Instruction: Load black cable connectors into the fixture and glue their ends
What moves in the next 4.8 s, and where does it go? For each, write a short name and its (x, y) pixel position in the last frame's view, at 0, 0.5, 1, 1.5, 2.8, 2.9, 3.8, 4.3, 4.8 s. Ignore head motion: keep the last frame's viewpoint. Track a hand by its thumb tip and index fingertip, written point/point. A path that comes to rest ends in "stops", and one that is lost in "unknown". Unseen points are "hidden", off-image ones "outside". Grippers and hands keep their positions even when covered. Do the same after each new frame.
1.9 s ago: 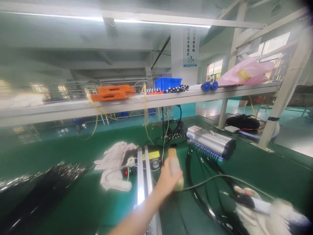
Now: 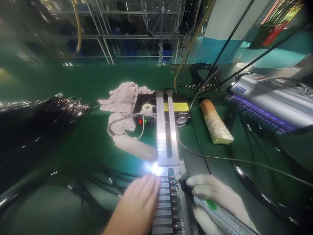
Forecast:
glue dispenser pen with green sticker: (219, 212) (222, 214) (223, 214) (223, 211) (227, 220) (227, 220) (228, 221) (235, 228) outside
right hand: (195, 200)/(192, 196) (198, 203)/(193, 198) (199, 202)/(194, 199) (198, 201)/(193, 197) (201, 206)/(196, 203) (202, 207)/(197, 205) (203, 207)/(196, 205) (208, 214)/(200, 210) (205, 220)/(198, 218)

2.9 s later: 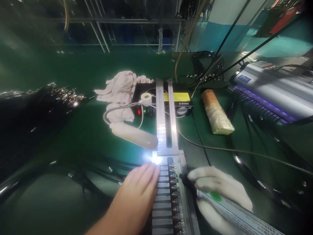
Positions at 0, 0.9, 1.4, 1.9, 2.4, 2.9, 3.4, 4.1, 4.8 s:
glue dispenser pen with green sticker: (224, 204) (225, 205) (231, 211) (227, 219) (229, 220) (230, 221) (229, 218) (234, 231) (233, 232)
right hand: (199, 192)/(195, 191) (201, 193)/(194, 191) (205, 199)/(198, 195) (202, 204)/(196, 202) (203, 204)/(197, 202) (204, 206)/(197, 203) (203, 206)/(197, 199) (208, 216)/(201, 213) (207, 216)/(200, 213)

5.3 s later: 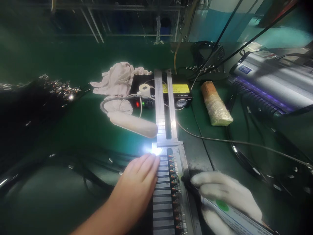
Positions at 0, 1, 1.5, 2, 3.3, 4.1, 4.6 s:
glue dispenser pen with green sticker: (228, 211) (229, 220) (230, 224) (230, 223) (242, 231) (235, 232) (236, 234)
right hand: (205, 200)/(199, 197) (206, 206)/(198, 204) (204, 206)/(199, 207) (204, 204)/(200, 205) (211, 208)/(208, 210) (207, 216)/(204, 216) (200, 224)/(203, 216)

